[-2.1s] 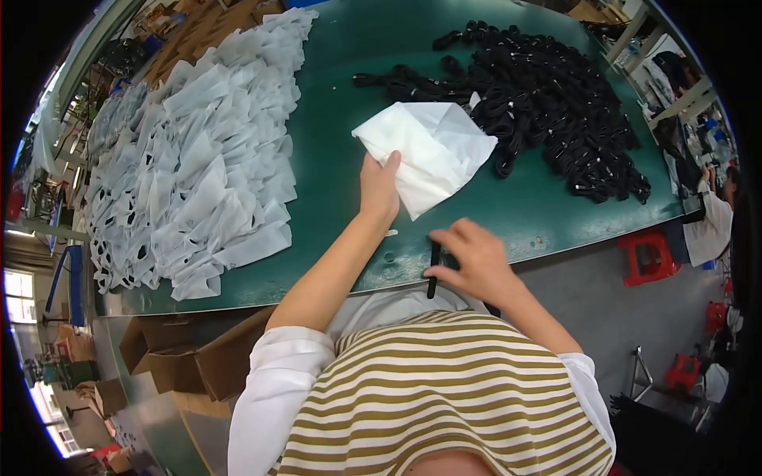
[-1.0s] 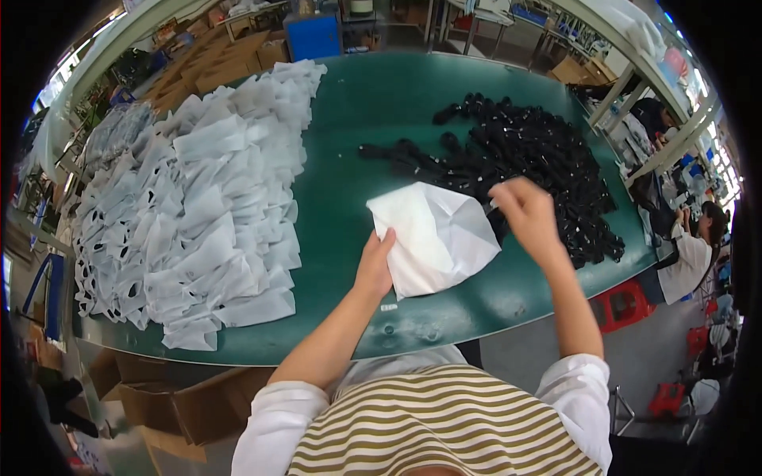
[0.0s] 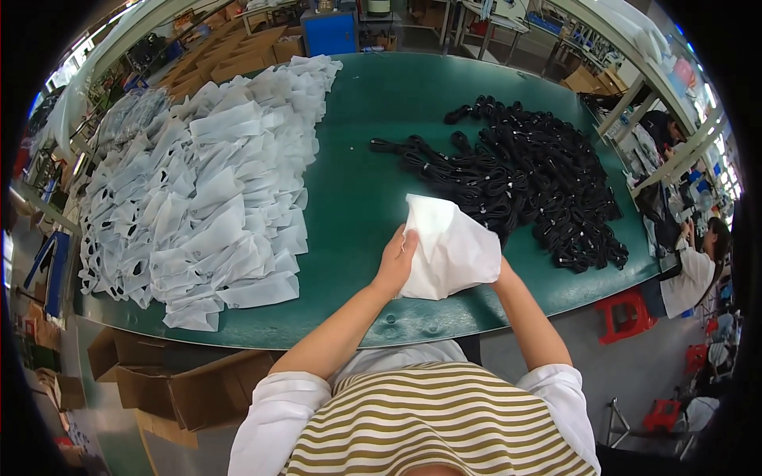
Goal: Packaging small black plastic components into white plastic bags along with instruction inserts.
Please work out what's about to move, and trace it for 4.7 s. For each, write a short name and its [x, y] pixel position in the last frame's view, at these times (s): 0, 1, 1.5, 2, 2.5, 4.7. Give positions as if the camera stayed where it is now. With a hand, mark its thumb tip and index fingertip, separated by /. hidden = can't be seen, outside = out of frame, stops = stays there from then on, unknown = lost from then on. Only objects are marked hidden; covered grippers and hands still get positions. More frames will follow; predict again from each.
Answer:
large translucent wrapper bag: [450, 249] [422, 245] [397, 260] [386, 205] [625, 71] hidden
stack of small white bags: [429, 242] [541, 229] [455, 244] [389, 260] [353, 288] [335, 272]
left hand: [414, 231]/[418, 222] [376, 210]/[361, 202] [395, 246]/[379, 220] [383, 255]/[388, 246] [337, 290]/[341, 279] [306, 271]/[310, 263]
right hand: [453, 241]/[443, 226] [559, 227]/[557, 210] [472, 238]/[465, 216] [428, 231]/[431, 200] [700, 139]/[678, 113] outside

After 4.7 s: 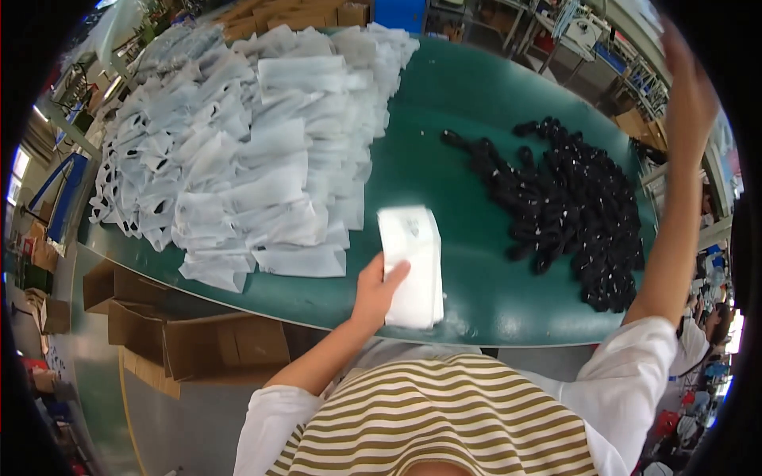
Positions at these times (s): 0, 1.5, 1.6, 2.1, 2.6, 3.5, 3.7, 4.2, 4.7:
stack of small white bags: [411, 265] [468, 283] stops
coiled black cable: hidden [548, 245] [551, 245] [540, 277] [540, 287] [541, 305] [531, 310] [540, 269] [522, 245]
small translucent bag: hidden hidden hidden hidden hidden [499, 288] [509, 278] [531, 262] [522, 245]
left hand: [405, 263]/[406, 254] [475, 310]/[492, 271] [482, 302]/[498, 268] [509, 285]/[509, 281] [519, 291]/[518, 287] [526, 293]/[526, 292] [535, 296]/[537, 296] [540, 257]/[537, 255] [532, 214]/[529, 215]

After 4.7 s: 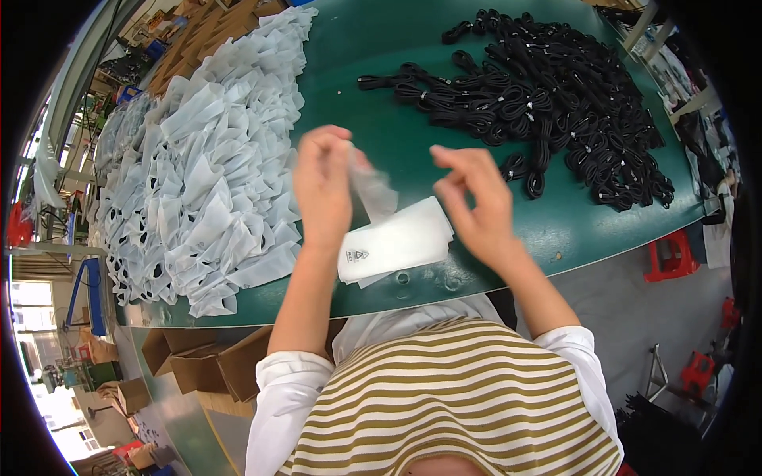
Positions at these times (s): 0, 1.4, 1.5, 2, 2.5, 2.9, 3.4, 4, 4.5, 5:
coiled black cable: [373, 190] [333, 163] stops
small translucent bag: [373, 190] [335, 158] stops
coiled black cable: [513, 167] [462, 255] [463, 244] [331, 182] [352, 186] stops
small translucent bag: hidden [394, 220] [392, 229] [336, 181] [353, 182] stops
coiled black cable: hidden hidden hidden hidden [473, 160] [476, 227] [476, 234] [463, 255] [467, 234] [469, 250]
left hand: [352, 149]/[352, 151] [437, 248]/[438, 246] [436, 247]/[435, 243] [304, 153]/[309, 157] [431, 237]/[425, 225] [429, 246]/[426, 240] [427, 244]/[424, 244] [427, 244]/[426, 243] [417, 226]/[411, 223] [434, 236]/[430, 233]
right hand: [437, 186]/[434, 158] [457, 256]/[452, 241] [455, 249]/[451, 235] [466, 141]/[462, 116] [481, 172]/[482, 158] [486, 231]/[480, 220] [482, 239]/[487, 222] [467, 258]/[466, 238] [474, 244]/[477, 228] [464, 258]/[463, 240]

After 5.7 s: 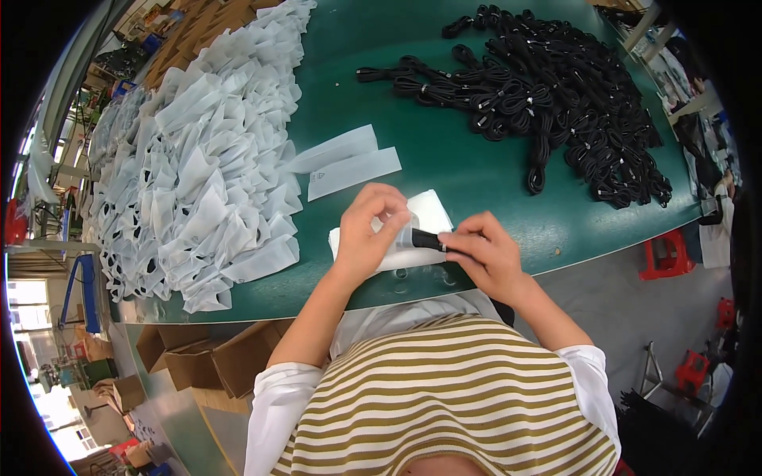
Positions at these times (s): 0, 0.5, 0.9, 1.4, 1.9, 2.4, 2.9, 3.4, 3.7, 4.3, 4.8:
small translucent bag: [335, 149] [335, 149] [335, 149] [335, 149] [328, 119] stops
small translucent bag: [354, 173] [354, 173] [354, 173] [354, 173] [341, 129] [340, 140] stops
coiled black cable: [433, 242] [454, 238] [423, 212] [362, 167] [353, 142] [351, 156] [351, 156] [351, 156] [351, 156] [351, 156] hidden
small translucent bag: [399, 234] [377, 222] [419, 214] [357, 164] [345, 138] [353, 153] stops
bunch of coiled black cables: [417, 83] [417, 83] [417, 83] [401, 52] [429, 87] [483, 113] [483, 113] [483, 113] [483, 113] hidden hidden
coiled black cable: hidden hidden hidden hidden hidden hidden [477, 191] [466, 238] [469, 254] [363, 199] [349, 182]
small translucent bag: hidden hidden hidden hidden hidden hidden hidden [399, 236] [399, 224] [359, 199] [349, 181]
left hand: [404, 218]/[402, 218] [422, 235]/[418, 230] [413, 194]/[415, 195] [357, 185]/[349, 140] [344, 152]/[342, 104] [416, 252]/[411, 242] [420, 241]/[417, 239] [428, 243]/[426, 239] [434, 243]/[433, 240] [337, 185]/[333, 184] [420, 224]/[417, 210]
right hand: [451, 249]/[445, 232] [444, 238]/[443, 220] [425, 236]/[427, 209] [390, 80]/[396, 63] [407, 104]/[406, 83] [444, 124]/[446, 115] [494, 194]/[486, 176] [482, 249]/[476, 228] [471, 248]/[464, 235] [433, 234]/[419, 217] [508, 220]/[503, 197]

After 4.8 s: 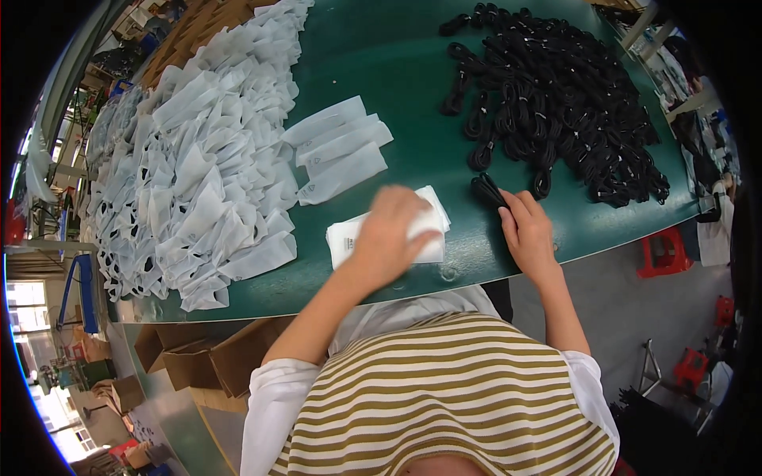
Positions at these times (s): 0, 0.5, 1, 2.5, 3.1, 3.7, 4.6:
coiled black cable: [492, 194] [469, 230] [462, 238] hidden hidden hidden hidden
small translucent bag: hidden [392, 230] [391, 231] [338, 165] [338, 165] hidden hidden
coiled black cable: [482, 151] [482, 151] [482, 151] [480, 199] [457, 242] [371, 188] hidden
small translucent bag: hidden hidden hidden hidden [387, 228] [369, 199] [337, 151]
coiled black cable: [476, 117] [476, 117] [476, 117] [476, 117] [476, 117] [476, 117] [475, 200]
left hand: [417, 218]/[414, 204] [428, 233]/[424, 232] [423, 235]/[421, 231] [431, 235]/[428, 230] [430, 235]/[428, 232] [342, 182]/[347, 183] [428, 238]/[426, 234]
right hand: [506, 214]/[500, 191] [479, 241]/[472, 216] [470, 248]/[458, 233] [493, 217]/[490, 190] [469, 252]/[459, 233] [453, 181]/[447, 154] [478, 212]/[476, 180]

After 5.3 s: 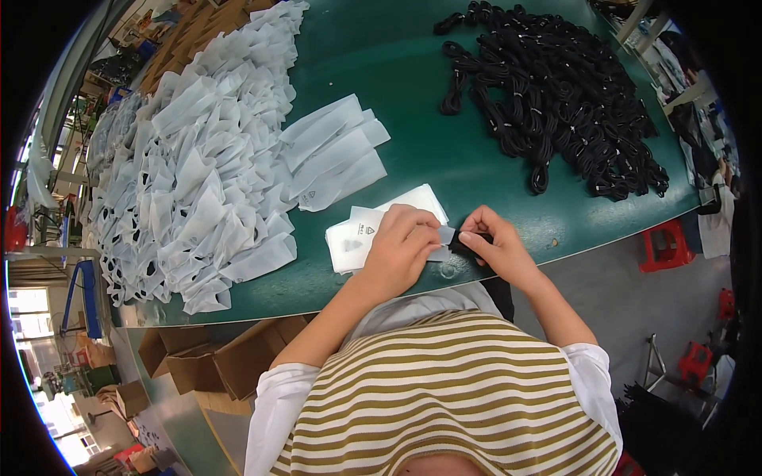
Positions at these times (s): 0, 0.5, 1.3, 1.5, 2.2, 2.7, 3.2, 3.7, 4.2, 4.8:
small translucent bag: [321, 118] [321, 118] [321, 118] [321, 118] [321, 118] [321, 118] [314, 108] [316, 77] [323, 82] [323, 82]
coiled black cable: [467, 243] [334, 176] hidden hidden hidden hidden hidden hidden hidden hidden
small translucent bag: [393, 228] [336, 183] [310, 150] [310, 150] [310, 150] [310, 150] hidden hidden hidden hidden
coiled black cable: [452, 93] [452, 93] [453, 159] [459, 203] [461, 250] [390, 210] hidden hidden hidden hidden
small translucent bag: hidden hidden hidden [380, 230] [387, 227] [387, 208] [341, 153] [330, 120] [330, 134] [330, 134]
coiled black cable: hidden hidden hidden hidden [485, 107] [485, 107] [483, 103] [474, 110] [456, 177] [459, 236]
left hand: [430, 240]/[430, 239] [308, 145]/[322, 148] [427, 239]/[425, 229] [424, 237]/[420, 233] [429, 244]/[429, 239] [385, 190]/[383, 191] [361, 176]/[342, 132] [345, 148]/[331, 101] [426, 238]/[422, 232] [416, 228]/[415, 226]
right hand: [459, 247]/[454, 225] [430, 155]/[419, 129] [456, 175]/[450, 151] [469, 212]/[460, 185] [456, 253]/[449, 238] [409, 241]/[402, 212] [487, 135]/[493, 121] [478, 140]/[477, 115] [484, 195]/[471, 169] [493, 242]/[476, 225]

